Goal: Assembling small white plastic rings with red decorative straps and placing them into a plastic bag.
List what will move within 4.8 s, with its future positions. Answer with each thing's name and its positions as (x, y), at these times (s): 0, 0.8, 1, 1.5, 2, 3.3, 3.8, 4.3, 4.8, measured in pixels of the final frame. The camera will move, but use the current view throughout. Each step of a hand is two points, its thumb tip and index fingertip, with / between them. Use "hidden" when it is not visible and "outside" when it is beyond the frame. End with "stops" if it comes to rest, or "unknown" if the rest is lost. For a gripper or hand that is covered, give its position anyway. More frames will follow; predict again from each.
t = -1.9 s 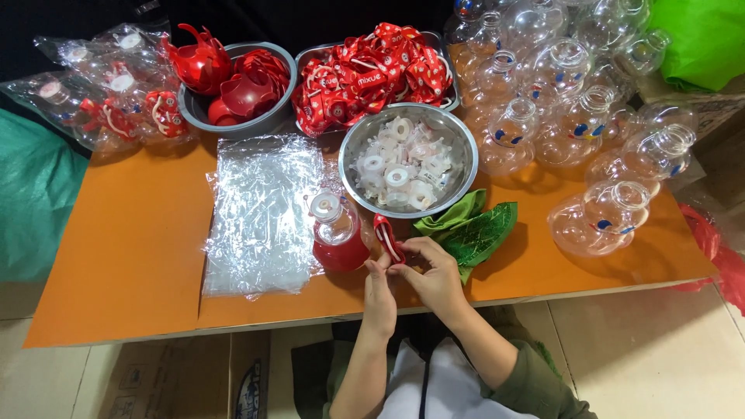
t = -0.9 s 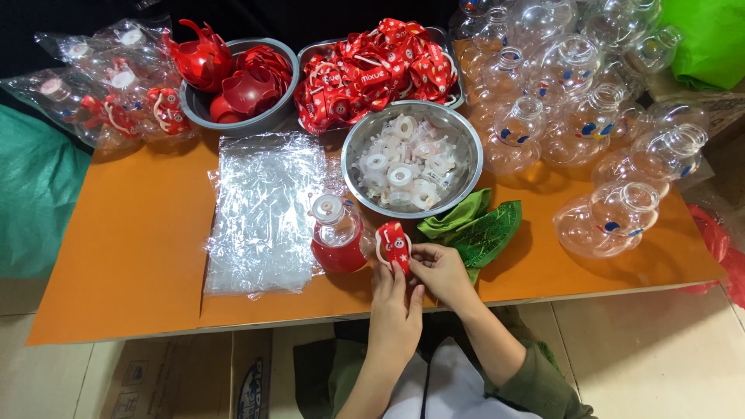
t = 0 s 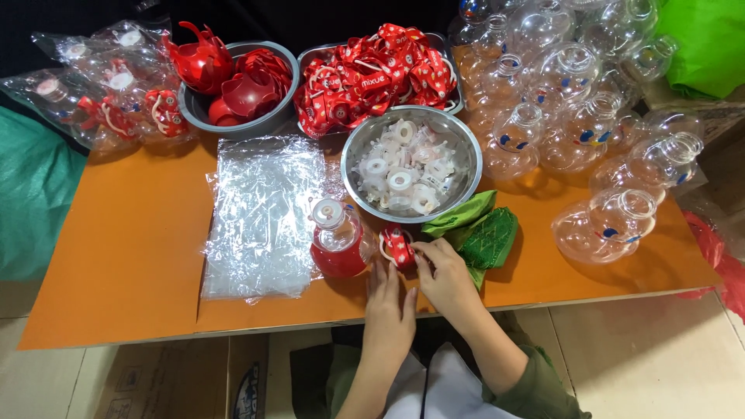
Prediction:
clear plastic bag: (264, 216) (264, 216) (264, 213) (202, 229) (287, 268) (366, 275) (370, 292) (378, 286) (370, 289)
left hand: (412, 289)/(391, 257) (277, 254)/(248, 245) (266, 256)/(259, 253) (210, 288)/(208, 279) (233, 312)/(235, 312) (271, 291)/(272, 284) (258, 283)/(262, 280) (270, 280)/(271, 275) (263, 284)/(265, 281)
right hand: (418, 257)/(411, 243) (277, 305)/(271, 292) (260, 285)/(248, 264) (245, 290)/(231, 263) (397, 234)/(372, 221) (428, 250)/(424, 245) (462, 232)/(425, 236) (437, 248)/(423, 265) (452, 234)/(443, 238)

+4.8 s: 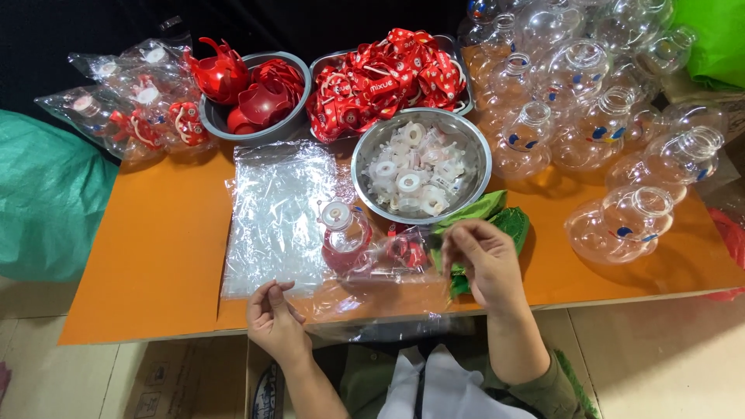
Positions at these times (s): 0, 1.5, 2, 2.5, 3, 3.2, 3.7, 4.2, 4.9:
clear snowman bottle with red cape and white cap: (346, 239) (346, 239) (346, 239) (346, 239) (346, 239) (346, 239) (346, 239) (345, 247) (368, 253)
clear plastic bag: (376, 291) (351, 270) (308, 287) (302, 281) (296, 287) (289, 292) (261, 284) (227, 266) (278, 248)
left hand: (273, 286)/(275, 283) (221, 279)/(181, 274) (347, 343)/(305, 343) (291, 307)/(284, 291) (297, 315)/(295, 294) (338, 309)/(269, 326) (243, 327)/(233, 314) (219, 310)/(204, 297) (277, 279)/(267, 265)
right hand: (455, 236)/(446, 240) (407, 253)/(401, 264) (339, 297)/(339, 293) (316, 307)/(310, 296) (326, 278)/(321, 266) (315, 269)/(311, 257) (323, 288)/(312, 254) (331, 252)/(331, 232) (373, 265)/(393, 217)

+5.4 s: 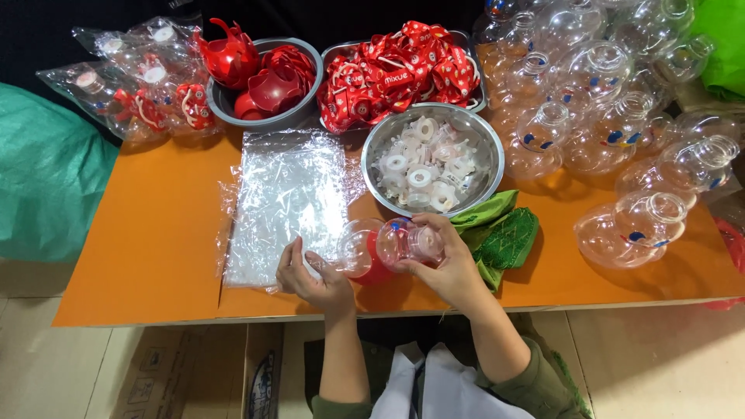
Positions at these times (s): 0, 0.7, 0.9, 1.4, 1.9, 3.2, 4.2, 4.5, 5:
clear snowman bottle with red cape and white cap: (388, 247) (435, 223) (432, 226) (421, 239) (470, 221) (427, 235) (411, 235) (414, 233) (405, 237)
clear plastic bag: (291, 235) (304, 223) (307, 222) (315, 212) (315, 212) (332, 217) (333, 230) (326, 223) (344, 233)
left hand: (305, 254)/(297, 239) (310, 232)/(304, 214) (334, 229)/(329, 211) (327, 217)/(337, 200) (323, 206)/(319, 204) (355, 235)/(373, 211) (397, 252)/(420, 240) (381, 298)/(302, 302) (339, 246)/(317, 244)
right hand: (390, 266)/(408, 222) (474, 250)/(510, 218) (460, 266)/(507, 240) (438, 284)/(479, 273) (514, 261)/(560, 229) (463, 263)/(498, 233) (428, 270)/(461, 254) (434, 268)/(474, 249) (423, 269)/(459, 250)

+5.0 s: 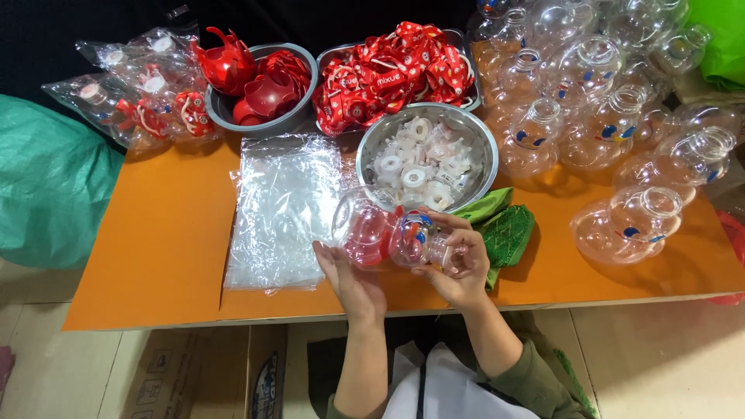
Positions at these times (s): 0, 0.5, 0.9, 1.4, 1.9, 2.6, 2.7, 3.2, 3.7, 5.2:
clear snowman bottle with red cape and white cap: (395, 235) (392, 236) (396, 232) (386, 239) (372, 239) (372, 238) (369, 239) (364, 242) (366, 238) (347, 227)
clear plastic bag: (338, 233) (353, 233) (362, 231) (366, 236) (370, 237) (377, 239) (377, 242) (375, 249) (391, 254) (354, 227)
left hand: (332, 246)/(312, 244) (335, 246)/(316, 245) (310, 276)/(292, 261) (324, 270)/(347, 229) (360, 247)/(349, 222) (313, 259)/(334, 219) (343, 251)/(342, 224) (305, 260)/(324, 219) (362, 251)/(359, 231) (351, 256)/(375, 252)
right hand: (413, 266)/(448, 246) (408, 268)/(446, 250) (415, 268)/(454, 248) (410, 277)/(446, 249) (408, 277)/(417, 250) (408, 278)/(415, 249) (408, 278)/(411, 249) (389, 271)/(396, 250) (432, 259)/(393, 262) (348, 232)/(344, 210)

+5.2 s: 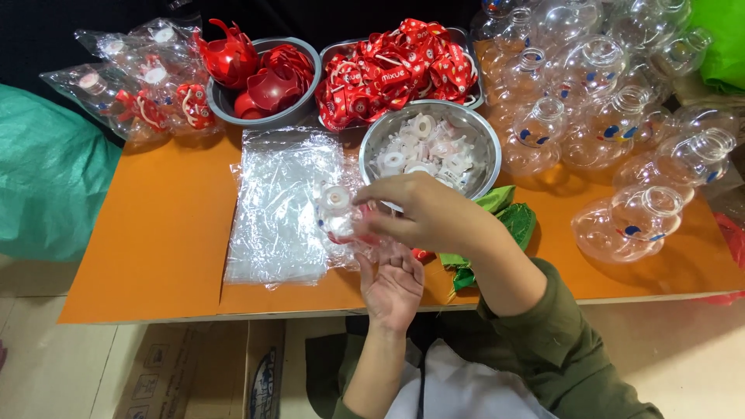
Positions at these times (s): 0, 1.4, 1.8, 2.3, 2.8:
red patterned strap with white cord: (423, 254) (423, 254) (409, 228) (409, 229) (423, 235)
left hand: (356, 252)/(380, 248) (348, 268)/(322, 258) (423, 270)/(409, 242) (422, 270)/(412, 246) (416, 266)/(404, 250)
right hand: (358, 227)/(353, 205) (431, 219)/(428, 209) (414, 248)/(426, 233) (413, 244)/(425, 230) (428, 248)/(426, 226)

